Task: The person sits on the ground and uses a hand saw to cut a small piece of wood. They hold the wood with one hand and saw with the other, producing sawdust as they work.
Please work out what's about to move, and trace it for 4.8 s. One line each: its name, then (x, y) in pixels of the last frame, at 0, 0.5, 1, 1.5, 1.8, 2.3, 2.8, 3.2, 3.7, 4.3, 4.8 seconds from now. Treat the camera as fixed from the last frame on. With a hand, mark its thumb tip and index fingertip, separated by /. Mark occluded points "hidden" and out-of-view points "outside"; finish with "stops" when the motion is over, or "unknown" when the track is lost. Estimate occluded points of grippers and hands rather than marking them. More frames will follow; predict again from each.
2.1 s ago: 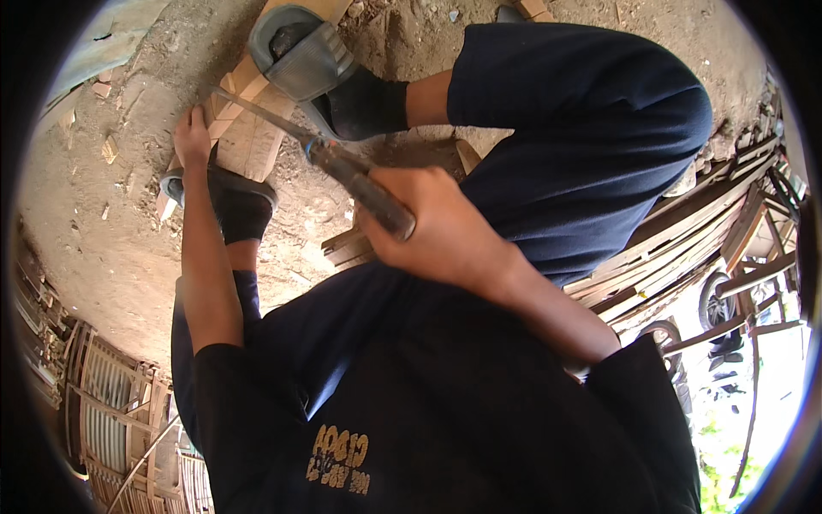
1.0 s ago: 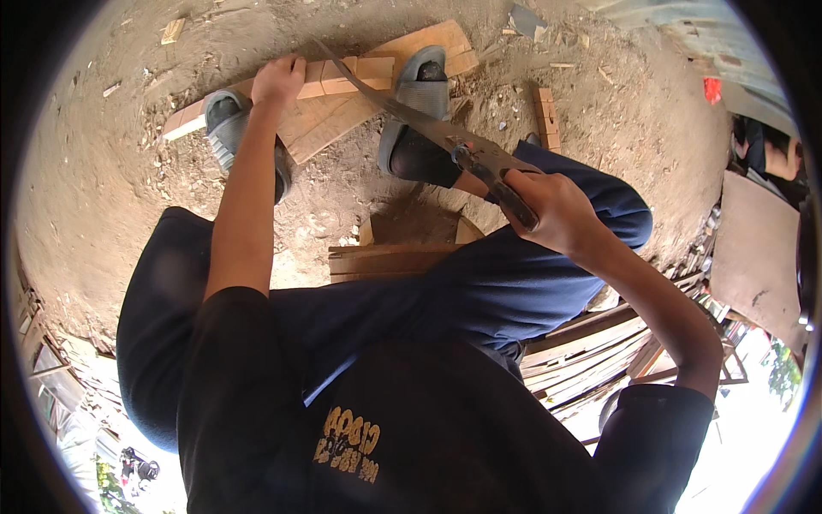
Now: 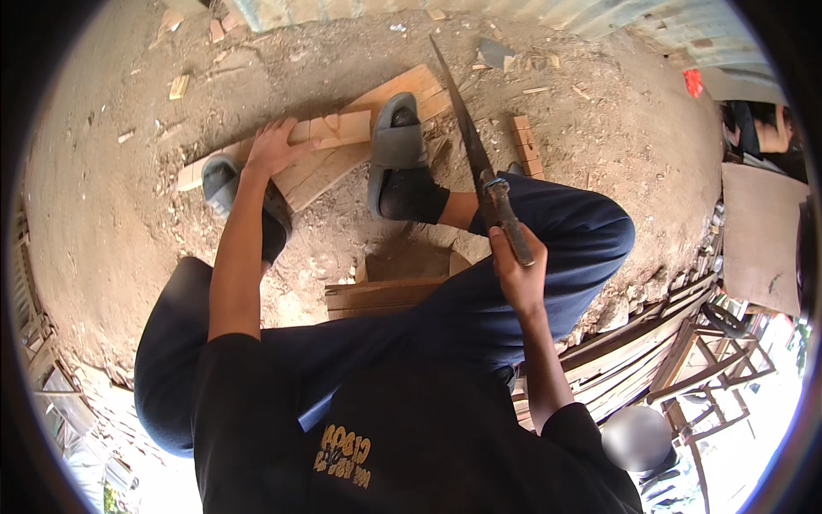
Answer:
hand saw with dark wooden handle: (482, 161) (468, 159) (473, 159) (502, 142) (497, 141) (492, 141) (488, 137) stops
narrow wooden beam with saw cuts: (271, 144) (285, 154) (284, 146) (292, 151) (296, 149) (303, 146) (297, 152) (303, 151) (317, 139) stops
left hand: (316, 149)/(293, 122) (330, 159)/(303, 133) (326, 140)/(290, 120) (338, 146)/(306, 126) (337, 129)/(328, 111) (338, 125)/(349, 110) (343, 128)/(324, 118) (350, 125)/(335, 106) (344, 116)/(355, 105) (345, 144)/(349, 125) (346, 140)/(350, 123)
right hand: (494, 231)/(493, 236) (485, 224)/(481, 232) (487, 207)/(486, 212) (514, 173)/(513, 187) (507, 174)/(506, 190) (495, 178)/(495, 191) (487, 177)/(491, 189) (485, 179)/(488, 190) stops

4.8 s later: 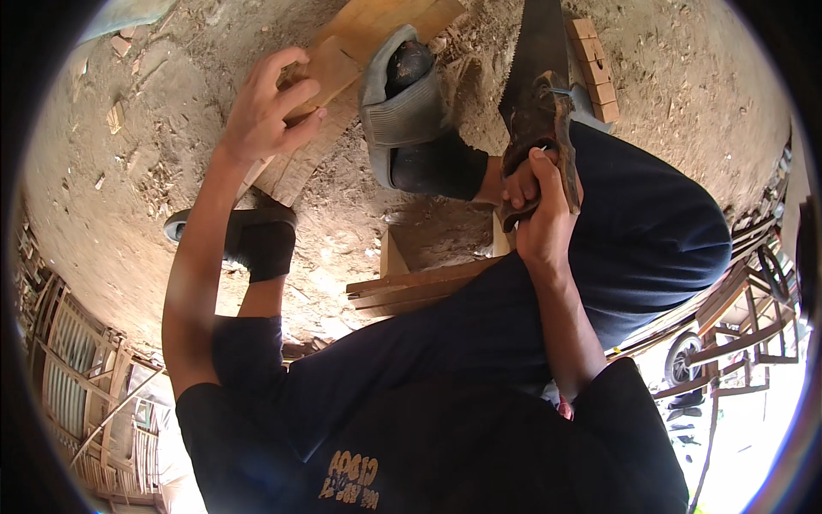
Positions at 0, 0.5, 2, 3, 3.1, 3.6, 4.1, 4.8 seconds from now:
hand saw with dark wooden handle: (537, 85) (547, 98) (568, 124) (410, 236) (408, 236) (412, 240) (410, 226) (416, 237)
narrow wooden beam with saw cuts: (276, 126) (269, 125) (256, 134) (259, 138) (259, 137) (261, 137) (266, 128) (263, 127)
left hand: (316, 108)/(311, 86) (299, 99)/(285, 80) (306, 123)/(262, 87) (320, 116)/(269, 86) (320, 115)/(268, 85) (323, 117)/(270, 87) (325, 112)/(269, 78) (326, 109)/(276, 82)
right hand: (537, 151)/(535, 169) (542, 151)/(536, 167) (557, 172)/(548, 191) (493, 302)/(493, 327) (490, 302)/(492, 327) (488, 309)/(494, 329) (478, 305)/(482, 319) (487, 316)/(492, 329)

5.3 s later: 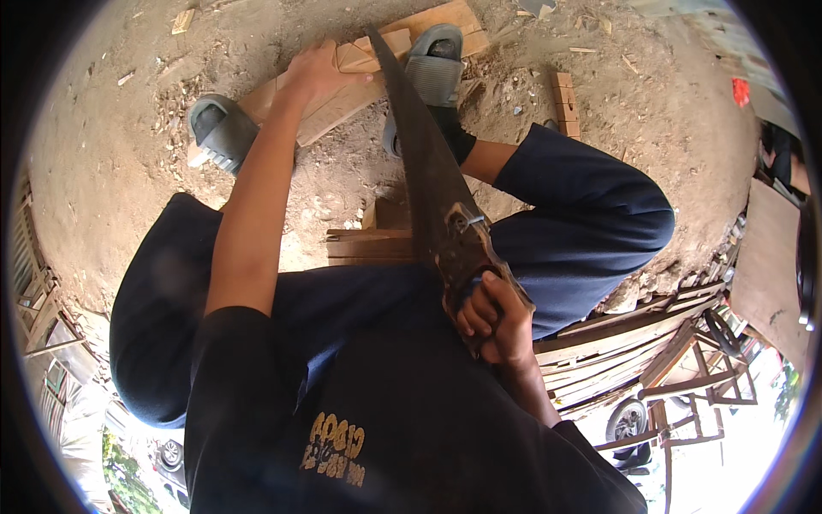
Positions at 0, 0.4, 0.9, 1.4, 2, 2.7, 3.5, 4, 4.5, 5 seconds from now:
hand saw with dark wooden handle: (437, 184) (431, 178) (423, 141) (424, 161) (425, 140) (426, 130) (422, 132) (438, 171) (427, 135) (429, 143)
left hand: (367, 80)/(332, 52) (370, 76)/(333, 44) (371, 73)/(336, 47) (367, 72)/(332, 47) (368, 66)/(332, 43) (369, 73)/(334, 48) (360, 74)/(335, 43) (351, 75)/(326, 44) stops
right hand: (484, 268)/(487, 286) (473, 256)/(477, 274) (463, 230)/(467, 249) (468, 239)/(472, 260) (468, 222)/(472, 241) (473, 206)/(469, 215) (463, 206)/(468, 223) (492, 248)/(498, 264) (473, 216)/(470, 225) (468, 220)/(473, 230)

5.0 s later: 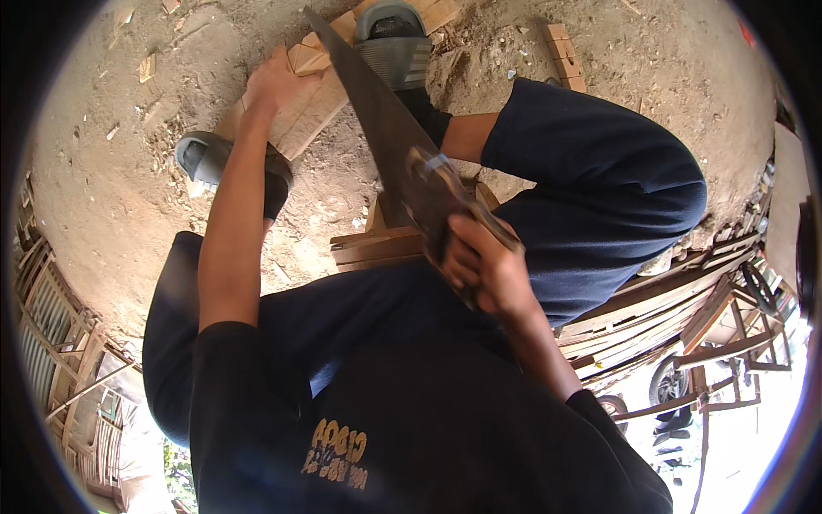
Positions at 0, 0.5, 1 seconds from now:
hand saw with dark wooden handle: (399, 145) (420, 171) (397, 132)
right hand: (456, 222)/(462, 232) (480, 252)/(480, 261) (433, 211)/(429, 223)

